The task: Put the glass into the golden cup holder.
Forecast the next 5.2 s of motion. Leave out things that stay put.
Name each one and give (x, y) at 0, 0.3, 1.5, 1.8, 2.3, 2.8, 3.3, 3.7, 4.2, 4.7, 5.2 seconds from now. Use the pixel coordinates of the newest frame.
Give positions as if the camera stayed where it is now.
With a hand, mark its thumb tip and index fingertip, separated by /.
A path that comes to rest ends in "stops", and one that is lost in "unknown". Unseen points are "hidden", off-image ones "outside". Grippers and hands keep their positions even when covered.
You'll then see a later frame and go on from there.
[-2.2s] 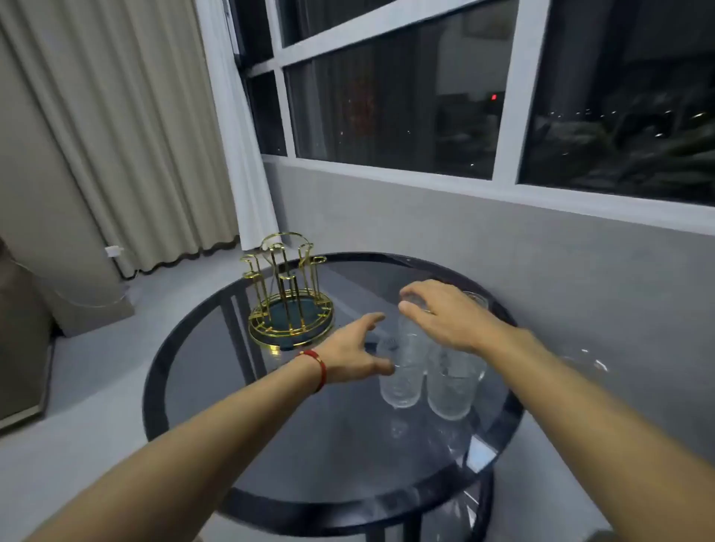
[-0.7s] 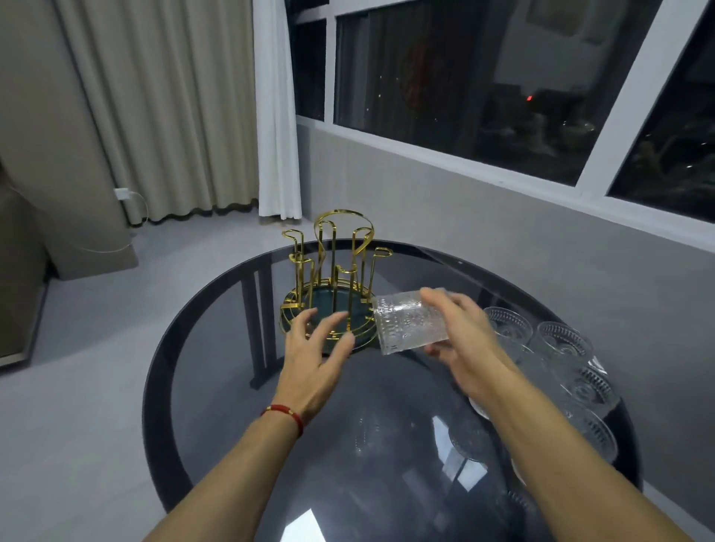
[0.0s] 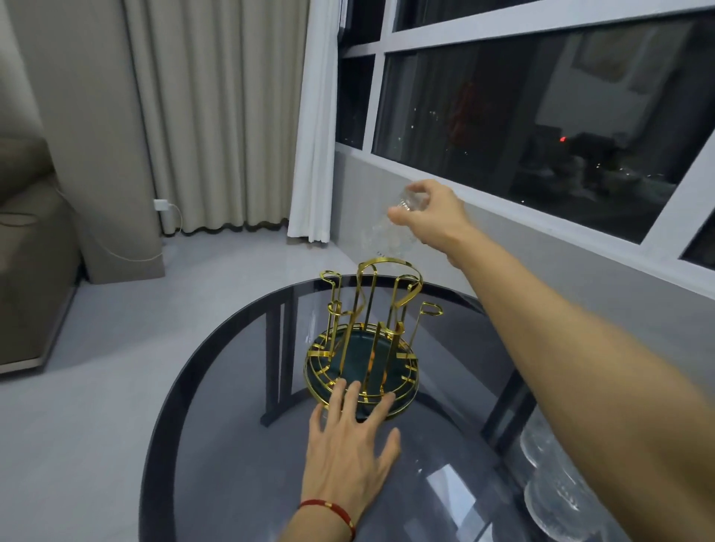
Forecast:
clear ribbed glass: (393, 229) (368, 275) (363, 289) stops
clear ribbed glass: outside outside outside outside outside (522, 526) (464, 411) (484, 273) (427, 268) (405, 297) (402, 298)
left hand: (395, 429)/(389, 386) (396, 428)/(391, 385) (396, 440)/(386, 390) (541, 537)/(530, 457) outside outside/(497, 452) (409, 408)/(403, 378) (399, 446)/(381, 387) (396, 444)/(383, 387) stops
right hand: (389, 209)/(406, 186) (363, 267)/(356, 243) (473, 417)/(452, 399) outside/(594, 512) outside outside/(554, 534) (485, 398)/(498, 378) (481, 251)/(512, 232) (422, 261)/(433, 231) (404, 299)/(393, 267) (447, 272)/(440, 256)

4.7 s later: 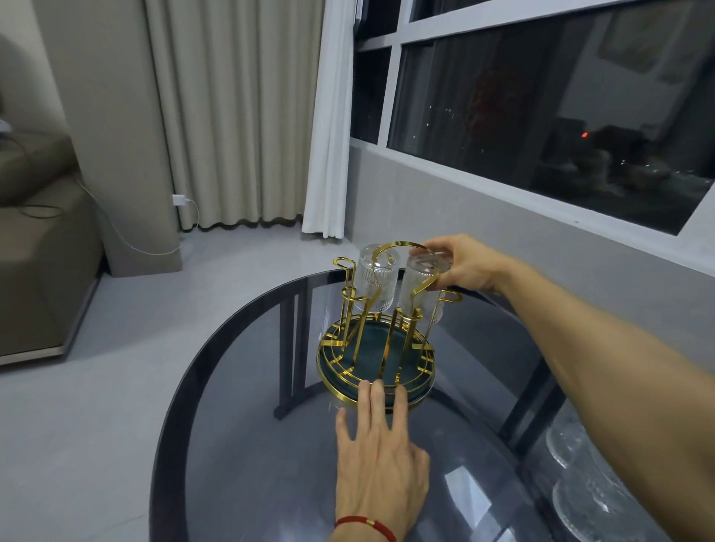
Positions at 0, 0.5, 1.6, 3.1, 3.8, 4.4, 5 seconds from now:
clear ribbed glass: (595, 494) (595, 494) (605, 475) (373, 216) (344, 279) (340, 286) (342, 289)
left hand: (411, 438)/(400, 378) (411, 440)/(398, 382) outside/(598, 427) (391, 440)/(382, 383) (392, 442)/(384, 383) (387, 437)/(379, 385) (454, 462)/(453, 399)
right hand: (423, 289)/(411, 256) (469, 259)/(461, 244) outside (365, 212)/(406, 162) (326, 268)/(337, 236) (367, 300)/(353, 280) outside

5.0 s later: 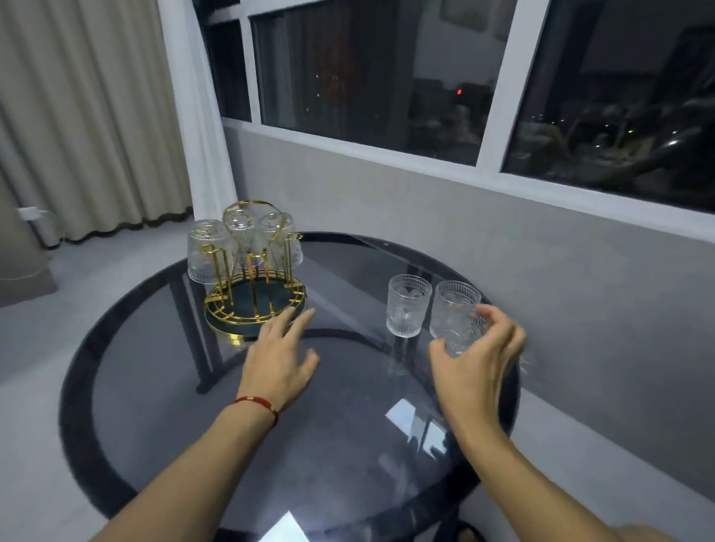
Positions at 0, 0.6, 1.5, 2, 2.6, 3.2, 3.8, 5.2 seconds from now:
clear ribbed glass: (464, 331) (436, 350) (317, 295) (313, 236) (290, 264) (295, 260) stops
clear ribbed glass: (408, 305) (408, 305) (408, 305) (408, 305) (408, 305) (408, 305) (405, 315) (220, 226)
left hand: (313, 351)/(308, 310) (372, 373)/(366, 325) (252, 297)/(265, 304) (265, 340)/(266, 317) (263, 340)/(265, 319) (334, 354)/(339, 320) (430, 312)/(385, 281) (271, 343)/(260, 323)
right hand: (439, 347)/(476, 313) (409, 363)/(451, 344) (338, 287)/(338, 283) (310, 222)/(323, 193) (277, 254)/(283, 226) (380, 323)/(368, 292) (449, 317)/(434, 305) (209, 210)/(225, 169)

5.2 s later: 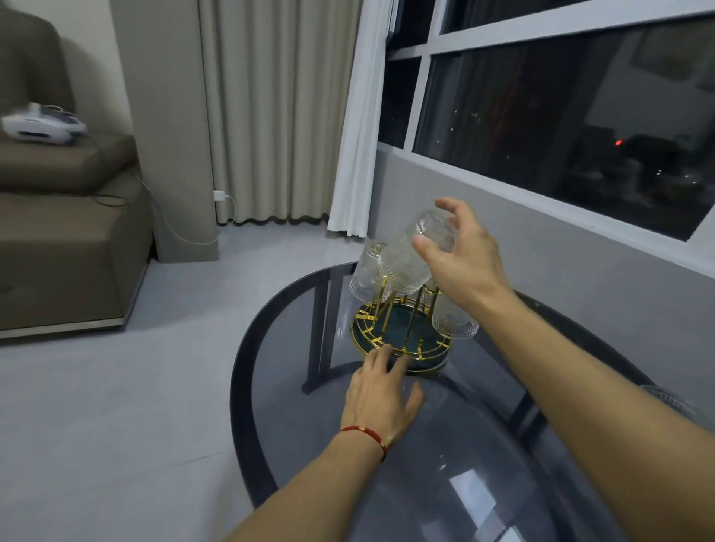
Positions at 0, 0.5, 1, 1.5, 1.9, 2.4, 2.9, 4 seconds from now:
clear ribbed glass: (416, 253) (384, 291) stops
clear ribbed glass: (674, 410) (674, 410) (674, 410) (674, 410) (645, 424) (511, 415) (479, 365) (422, 306)
left hand: (419, 382)/(407, 354) (419, 382)/(409, 355) (415, 389)/(408, 355) (482, 407)/(482, 379) (495, 416)/(500, 404) (548, 417)/(501, 361) (449, 338)/(445, 334) (404, 393)/(397, 349)
right hand: (414, 235)/(436, 197) (381, 274)/(394, 246) (419, 284)/(419, 263) (647, 430)/(688, 393) (617, 418)/(679, 427) (498, 439)/(513, 389) (515, 358)/(499, 349) (409, 282)/(418, 265)

